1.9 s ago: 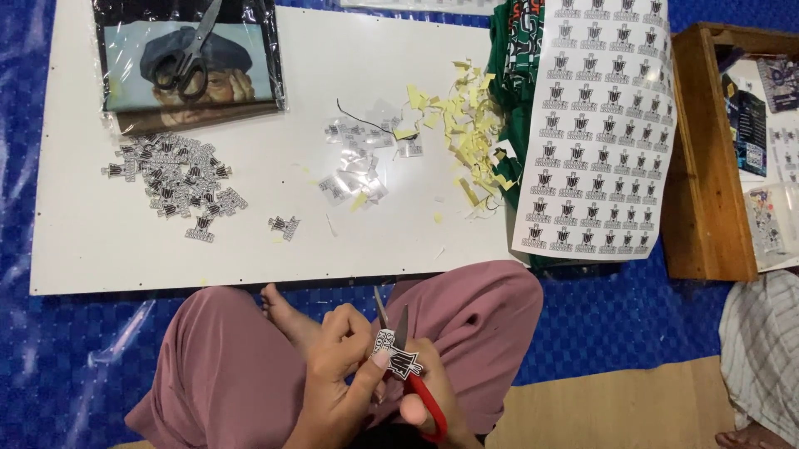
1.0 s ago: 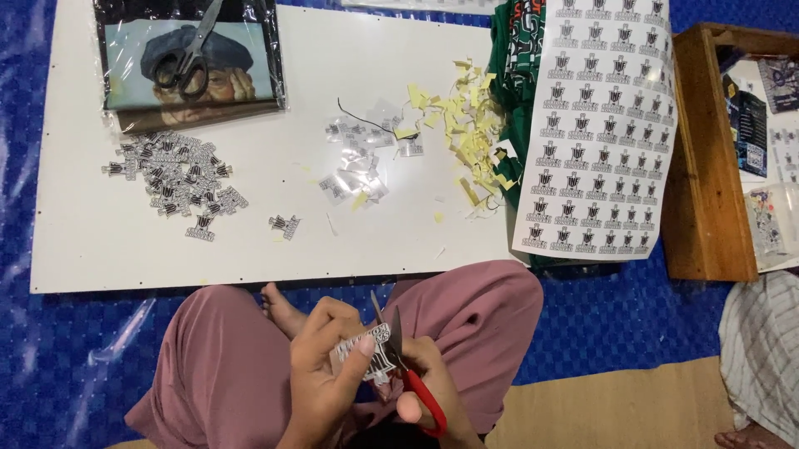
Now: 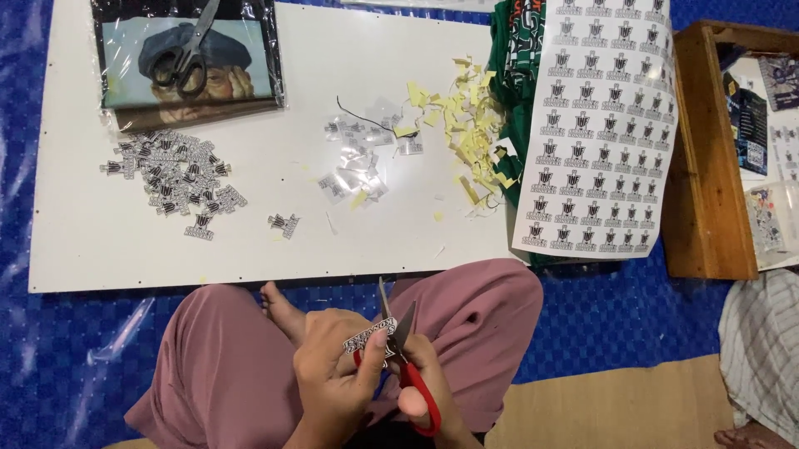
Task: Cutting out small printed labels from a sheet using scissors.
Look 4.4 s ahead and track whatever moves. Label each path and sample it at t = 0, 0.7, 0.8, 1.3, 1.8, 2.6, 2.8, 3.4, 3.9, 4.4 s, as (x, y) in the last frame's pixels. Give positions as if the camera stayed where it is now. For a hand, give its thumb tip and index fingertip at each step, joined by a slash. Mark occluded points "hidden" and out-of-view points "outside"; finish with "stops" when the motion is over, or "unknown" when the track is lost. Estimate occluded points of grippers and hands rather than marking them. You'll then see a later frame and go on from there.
trimmed logo label with yellow backing: (372, 339) (372, 343) (373, 343) (371, 347) (372, 347) (380, 353) (380, 353) (373, 344) (372, 347) (367, 349)
left hand: (383, 335)/(382, 337) (383, 338)/(383, 341) (383, 338)/(382, 341) (380, 343)/(381, 344) (383, 346)/(381, 342) (389, 349)/(388, 346) (389, 351)/(387, 347) (383, 343)/(386, 346) (383, 348)/(382, 350) (379, 351)/(375, 349)
right hand: (411, 401)/(367, 357) (409, 402)/(369, 350) (410, 402)/(368, 356) (413, 407)/(370, 372) (394, 393)/(374, 370) (399, 396)/(377, 352) (417, 406)/(374, 366) stops

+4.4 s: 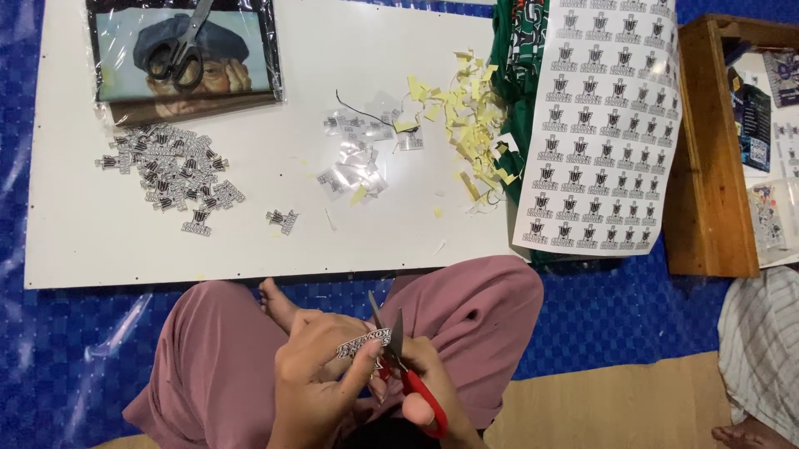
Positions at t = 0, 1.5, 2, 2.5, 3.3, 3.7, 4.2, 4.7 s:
trimmed logo label with yellow backing: (366, 347) (363, 350) (375, 367) (390, 366) (394, 372) (377, 352) stops
left hand: (378, 349)/(374, 347) (375, 356)/(370, 358) (389, 364)/(378, 375) (393, 363)/(384, 374) (393, 365)/(387, 378) (383, 348)/(383, 346) (385, 348)/(383, 349) (386, 350)/(381, 352)
right hand: (418, 406)/(362, 361) (411, 402)/(363, 366) (436, 420)/(378, 371) (426, 408)/(384, 355) (434, 424)/(385, 383) (421, 404)/(372, 362) (393, 374)/(379, 362) (399, 387)/(374, 363)

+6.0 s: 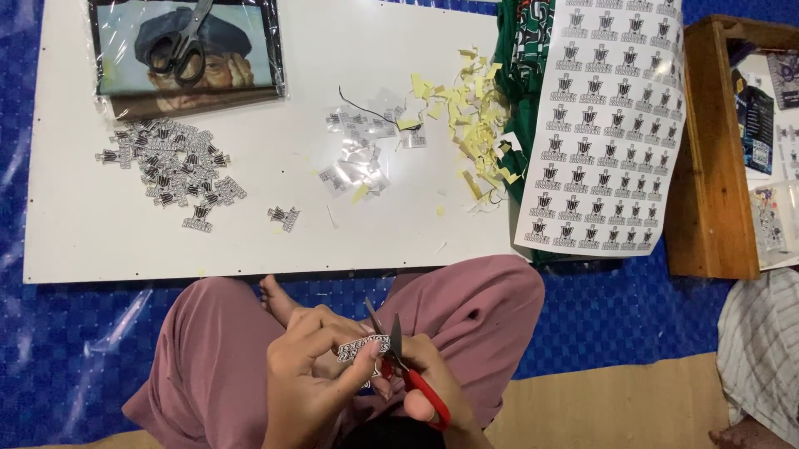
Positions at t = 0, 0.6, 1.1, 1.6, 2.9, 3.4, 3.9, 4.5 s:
red-handled scissors: (398, 365) (403, 366) (402, 366) (402, 366) hidden (406, 363) (445, 340) (462, 340)
trimmed logo label with yellow backing: (366, 350) (376, 354) (376, 356) (380, 356) (394, 364) (393, 360) (378, 345) (372, 345)
left hand: (374, 351)/(368, 353) (387, 351)/(381, 362) (387, 354)/(383, 364) (388, 352)/(383, 357) (393, 352)/(396, 358) (389, 352)/(396, 351) (383, 341)/(390, 327) (381, 338)/(382, 334)
right hand: (424, 406)/(375, 379) (381, 373)/(373, 367) (392, 385)/(377, 370) (384, 378)/(376, 365) unknown

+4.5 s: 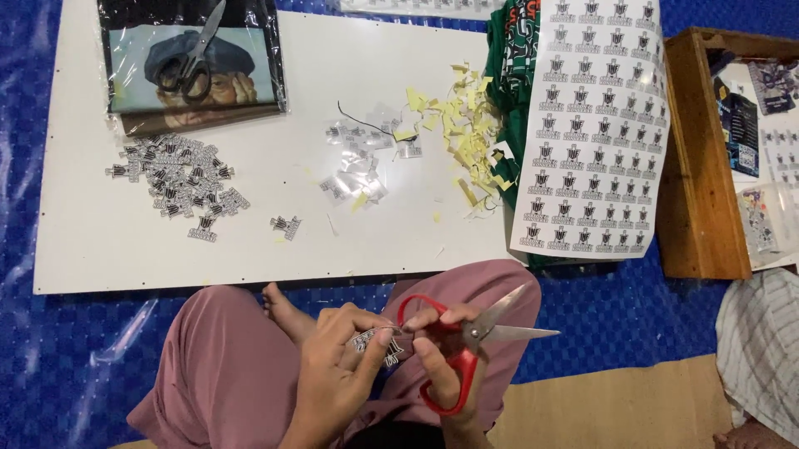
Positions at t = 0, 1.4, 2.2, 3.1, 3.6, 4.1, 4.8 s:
red-handled scissors: (464, 339) (435, 270) (424, 273) (422, 273) (419, 246) (439, 191) (467, 213)
trimmed logo label with yellow backing: (378, 345) (261, 215) (248, 199) stops
small cut-out logo label: (286, 226) (286, 226) (262, 213) (253, 226) stops
left hand: (387, 338)/(387, 334) (259, 238)/(241, 229) (252, 228)/(251, 230) (395, 232)/(370, 203) (380, 225)/(378, 194) (349, 241)/(351, 222) (348, 240)/(340, 229)
right hand: (418, 346)/(442, 319) (405, 272)/(414, 259) (408, 266)/(417, 253) (408, 263)/(416, 251) (429, 242)/(419, 224) (442, 185)/(438, 167) (473, 204)/(474, 190)

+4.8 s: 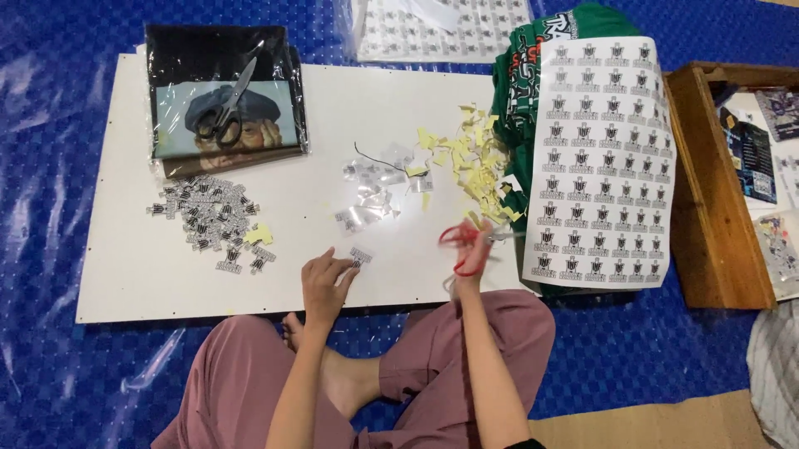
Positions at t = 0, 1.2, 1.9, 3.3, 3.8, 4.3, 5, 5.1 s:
red-handled scissors: (474, 243) (422, 299) (432, 282) (453, 274) (441, 342) (436, 359) stops
square untrimmed logo label: (358, 258) (339, 254) (348, 245) (404, 275) (400, 296) (390, 320) stops
left hand: (357, 270)/(349, 261) (340, 265)/(335, 262) (347, 255)/(349, 253) (402, 285)/(404, 284) (405, 312)/(404, 303) (396, 338)/(394, 329) (396, 342)/(395, 337) (397, 344)/(396, 339)
right hand: (479, 234)/(480, 220) (405, 300)/(418, 276) (414, 280)/(416, 265) (428, 279)/(431, 257) (422, 355)/(417, 300) (419, 386)/(400, 335) (445, 398)/(403, 363) (447, 402)/(404, 365)

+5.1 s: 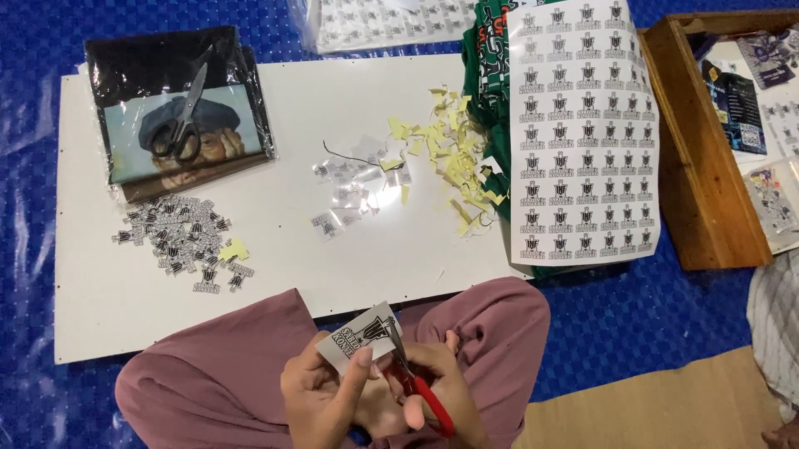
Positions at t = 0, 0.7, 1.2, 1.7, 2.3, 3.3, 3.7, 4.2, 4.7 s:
red-handled scissors: (407, 370) (409, 381) (406, 379) (405, 376) (406, 379) (407, 382) (412, 380) (414, 392) (410, 393)
square untrimmed logo label: (361, 337) (361, 350) (360, 351) (360, 348) (360, 349) (363, 356) (368, 358) (368, 374) (364, 378)
left hand: (367, 356)/(367, 349) (367, 368)/(368, 353) (364, 369)/(367, 358) (366, 365)/(370, 358) (368, 368)/(369, 358) (371, 374)/(370, 374) (373, 387)/(368, 338) (374, 377)/(369, 394) (373, 379)/(367, 398)
right hand: (416, 416)/(380, 374) (433, 432)/(375, 377) (433, 431)/(373, 383) (424, 423)/(374, 383) (393, 404)/(372, 383) (409, 421)/(369, 375) (400, 396)/(389, 380) (393, 396)/(383, 383) (446, 434)/(381, 398)

